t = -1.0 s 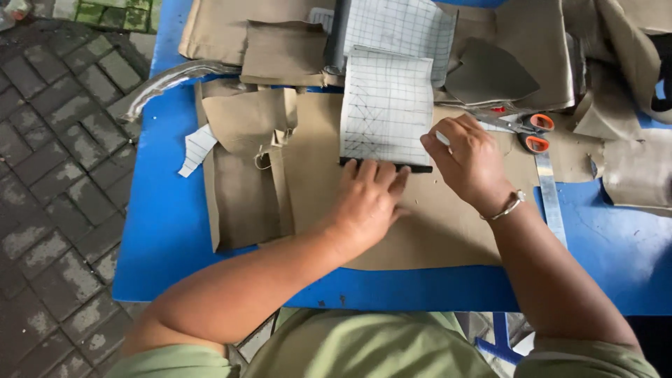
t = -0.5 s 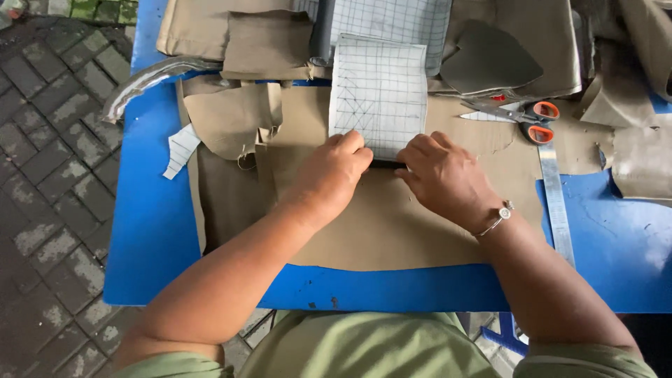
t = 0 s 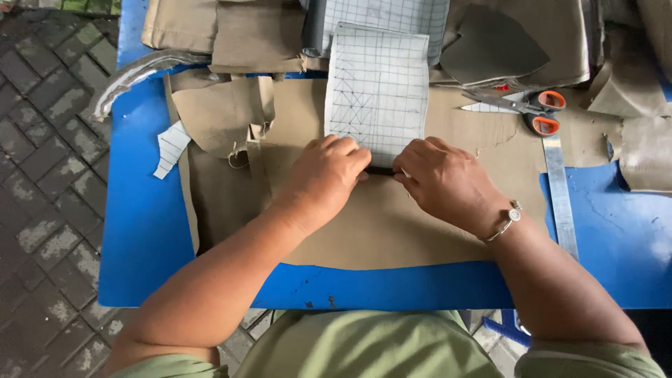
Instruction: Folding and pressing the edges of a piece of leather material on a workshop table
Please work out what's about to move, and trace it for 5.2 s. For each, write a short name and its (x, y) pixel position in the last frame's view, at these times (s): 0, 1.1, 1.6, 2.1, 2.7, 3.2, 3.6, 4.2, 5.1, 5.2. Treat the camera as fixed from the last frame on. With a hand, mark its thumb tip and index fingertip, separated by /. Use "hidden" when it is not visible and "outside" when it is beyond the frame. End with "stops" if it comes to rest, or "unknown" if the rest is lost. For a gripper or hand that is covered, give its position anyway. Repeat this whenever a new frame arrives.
left hand: (356, 178)/(356, 172) (358, 182)/(352, 183) (358, 180)/(352, 184) (357, 177)/(355, 181) (355, 168)/(357, 173) (366, 186)/(364, 192) (365, 192)/(377, 182) (365, 194)/(384, 180) (369, 196)/(385, 184) (367, 190)/(378, 184)
right hand: (401, 179)/(405, 172) (396, 187)/(400, 180) (394, 188)/(399, 185) (395, 189)/(397, 183) (400, 182)/(394, 171) (407, 181)/(403, 168) (401, 180)/(407, 171) (405, 179)/(412, 171) (403, 182)/(405, 174) (396, 182)/(400, 173)

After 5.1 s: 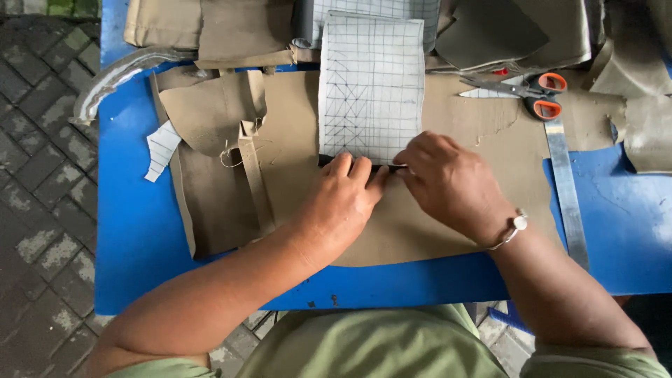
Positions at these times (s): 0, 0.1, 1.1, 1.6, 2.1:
left hand: (367, 189)/(383, 176) (364, 183)/(376, 176) (336, 167)/(335, 165) (337, 169)/(333, 167) (321, 171)/(333, 179)
right hand: (402, 172)/(403, 164) (394, 173)/(398, 164) (394, 171)/(397, 164) (398, 172)/(401, 164) (413, 161)/(398, 162)

